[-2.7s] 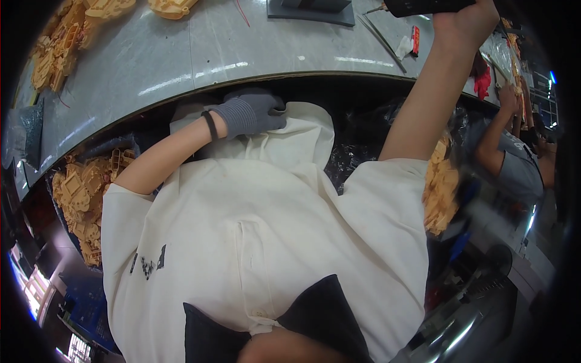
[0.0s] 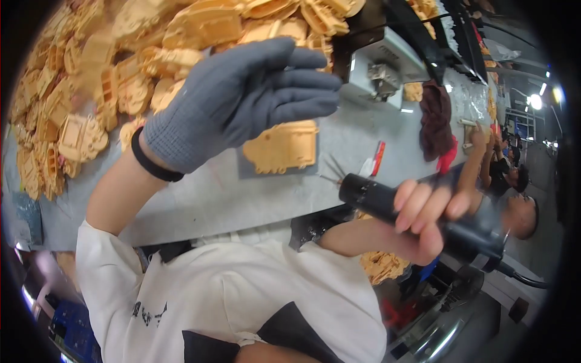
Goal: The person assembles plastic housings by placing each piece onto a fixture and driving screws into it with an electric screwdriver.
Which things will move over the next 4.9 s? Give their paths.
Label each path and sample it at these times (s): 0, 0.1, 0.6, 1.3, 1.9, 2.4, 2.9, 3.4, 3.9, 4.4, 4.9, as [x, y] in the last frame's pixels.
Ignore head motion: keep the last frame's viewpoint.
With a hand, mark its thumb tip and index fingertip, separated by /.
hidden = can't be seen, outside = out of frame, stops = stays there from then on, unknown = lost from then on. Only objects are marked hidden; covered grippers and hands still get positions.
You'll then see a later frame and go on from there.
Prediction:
black electric screwdriver: [427, 221] [434, 215] [445, 205] [446, 203] [449, 220] [449, 215] [451, 211] [449, 209] [450, 213] [400, 203] [347, 219]
black smartphone: [413, 32] [413, 32] [427, 42] [423, 38] [427, 40] [424, 41] [422, 39] [419, 40] [415, 37] stops
left hand: [284, 45]/[325, 66] [336, 17]/[368, 41] [409, 29]/[432, 22] [405, 44]/[423, 7] [402, 35]/outside [397, 24]/outside [393, 21]/outside [396, 27]/outside [402, 52]/outside [266, 181]/[257, 114] [266, 178]/[265, 126]
right hand: [432, 233]/[463, 205] [435, 230]/[464, 203] [437, 213]/[468, 187] [430, 206]/[463, 183] [432, 222]/[463, 195] [434, 216]/[462, 188] [435, 212]/[463, 184] [434, 210]/[461, 181] [437, 214]/[466, 184] [389, 210]/[445, 175] [319, 240]/[382, 205]

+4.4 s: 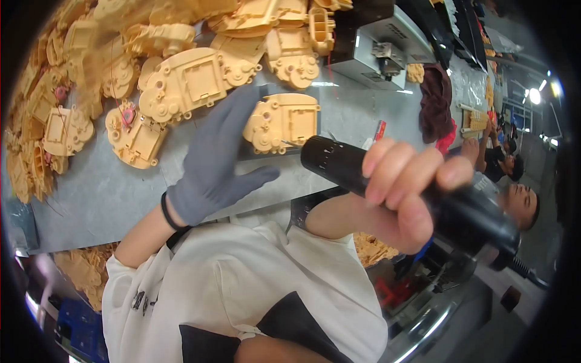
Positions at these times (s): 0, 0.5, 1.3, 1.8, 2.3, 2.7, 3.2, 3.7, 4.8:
black electric screwdriver: [413, 195] [360, 212] [373, 202] [330, 145] [80, 104] [88, 95] [83, 111] [87, 118] [147, 102]
tan plastic housing: [283, 123] [283, 125] [283, 125] [314, 132] stops
left hand: [265, 165]/[256, 94] [264, 161]/[264, 107] [265, 162]/[264, 110] [262, 179]/[234, 118] [168, 141]/[160, 118] [171, 145]/[164, 120] [171, 158]/[161, 134] [168, 159]/[157, 139] [214, 159]/[206, 148]
right hand: [402, 202]/[459, 169] [329, 233]/[399, 199] [290, 186]/[334, 160] [212, 286]/[219, 125] [443, 46]/[481, 33] [424, 53]/[452, 41] [415, 32]/[453, 44] [413, 55]/[460, 53] outside

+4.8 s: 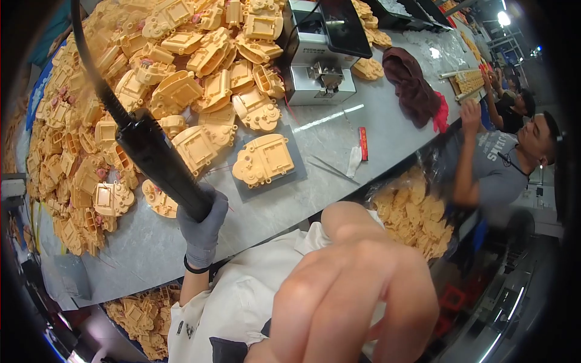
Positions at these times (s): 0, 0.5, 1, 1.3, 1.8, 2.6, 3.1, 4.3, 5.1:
black electric screwdriver: [165, 168] [348, 149] [399, 53] [381, 42] [311, 134] [270, 96] [284, 115] [350, 137] [388, 145]
tan plastic housing: [159, 200] [159, 200] [159, 200] [159, 200] [159, 200] [159, 200] [159, 200] [164, 191] [276, 159]
left hand: [221, 198]/[213, 191] [296, 209]/[288, 167] [270, 183]/[249, 145] [270, 184]/[246, 146] [270, 184]/[245, 142] [272, 185]/[247, 146] [276, 176]/[247, 141] [169, 219]/[157, 197] [263, 156]/[270, 125]
right hand: [429, 334]/[371, 362] [281, 194]/[304, 131] [366, 41]/[397, 20] [342, 34]/[362, 21] [279, 140]/[300, 77] [230, 113]/[251, 76] [246, 124]/[269, 83] [369, 123]/[370, 87] [382, 134]/[400, 111]

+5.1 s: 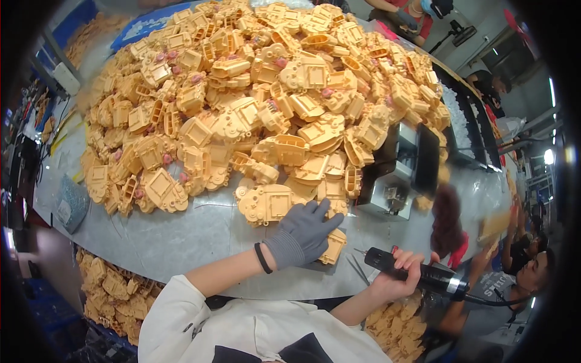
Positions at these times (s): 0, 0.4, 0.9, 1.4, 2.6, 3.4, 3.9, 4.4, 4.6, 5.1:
black electric screwdriver: [416, 270] [413, 267] [413, 265] [447, 236] [449, 202] [447, 198] [449, 198] [444, 199] [440, 215] [401, 265]
tan plastic housing: [332, 246] [325, 251] [318, 250] [320, 248] [330, 247] [332, 252] [333, 263] [329, 249] [326, 249] [327, 241]
tan plastic housing: [266, 203] [260, 220] [254, 216] stops
tan plastic housing: hidden [242, 214] [242, 202] stops
left hand: [321, 238]/[339, 217] [322, 272]/[338, 235] [303, 268]/[318, 240] [305, 264]/[318, 238] [310, 264]/[333, 238] [322, 266]/[342, 237] [334, 292]/[340, 240] [316, 266]/[336, 234] [309, 267]/[317, 232] [312, 262]/[319, 227]
right hand: [416, 262]/[435, 249] [410, 257]/[429, 244] [407, 254]/[425, 242] [441, 222]/[458, 214] [426, 186]/[440, 185] [433, 179]/[447, 176] [438, 179]/[449, 178] [432, 182]/[444, 177] [423, 201]/[441, 193] [374, 254]/[404, 234]

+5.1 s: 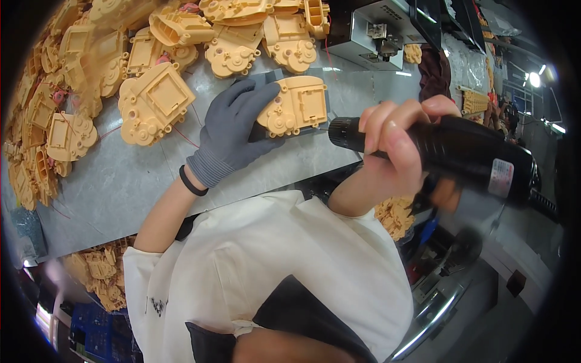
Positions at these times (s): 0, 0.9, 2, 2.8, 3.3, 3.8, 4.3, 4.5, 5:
black electric screwdriver: [436, 150] [421, 144] [392, 184] [384, 180] [381, 180] [378, 176] [475, 126] [467, 70] [414, 131]
right hand: [388, 126]/[434, 95] [358, 124]/[400, 101] [343, 190]/[409, 152] [345, 168]/[403, 136] [336, 167]/[393, 137] [315, 161]/[360, 130] [463, 93]/[494, 87] [446, 39]/[466, 42] [358, 106]/[429, 48]

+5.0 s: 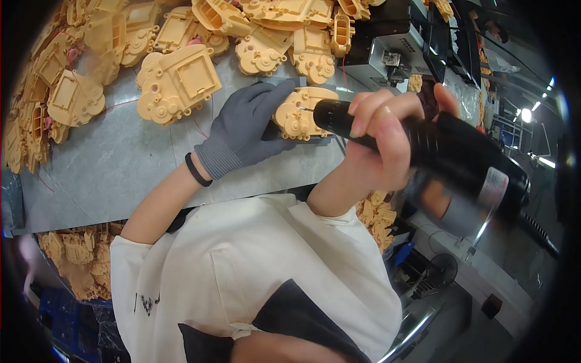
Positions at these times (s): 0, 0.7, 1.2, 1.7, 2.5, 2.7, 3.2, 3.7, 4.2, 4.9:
black electric screwdriver: [427, 145] [420, 90] [416, 112] [380, 254] [407, 232] [434, 200] [437, 195] [461, 98] [472, 137] [421, 183]
tan plastic housing: [304, 113] [306, 113] [304, 119] [261, 112] hidden hidden hidden hidden hidden hidden
tan plastic housing: [179, 83] [179, 83] [179, 83] [179, 83] [200, 79] [329, 141] [328, 116] [289, 130] [292, 112] [292, 112]
left hand: [289, 141]/[294, 85] [290, 140]/[293, 84] [291, 143]/[290, 83] [232, 135]/[221, 86] [204, 103]/[208, 51] [298, 155]/[338, 116] [311, 139]/[344, 99] [281, 155]/[288, 100] [285, 142]/[281, 89] [285, 142]/[281, 90]
right hand: [389, 120]/[445, 84] [365, 64]/[405, 45] [358, 83]/[403, 65] [403, 354]/[481, 300] [430, 318]/[484, 249] [463, 239]/[478, 195] [464, 218]/[471, 189] [459, 72]/[473, 79] [472, 107]/[491, 110] [395, 176]/[444, 145]

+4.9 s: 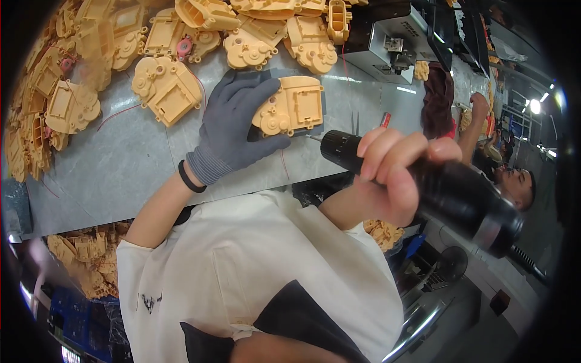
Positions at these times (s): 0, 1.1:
right hand: [397, 173]/[452, 139] [386, 160]/[439, 139]

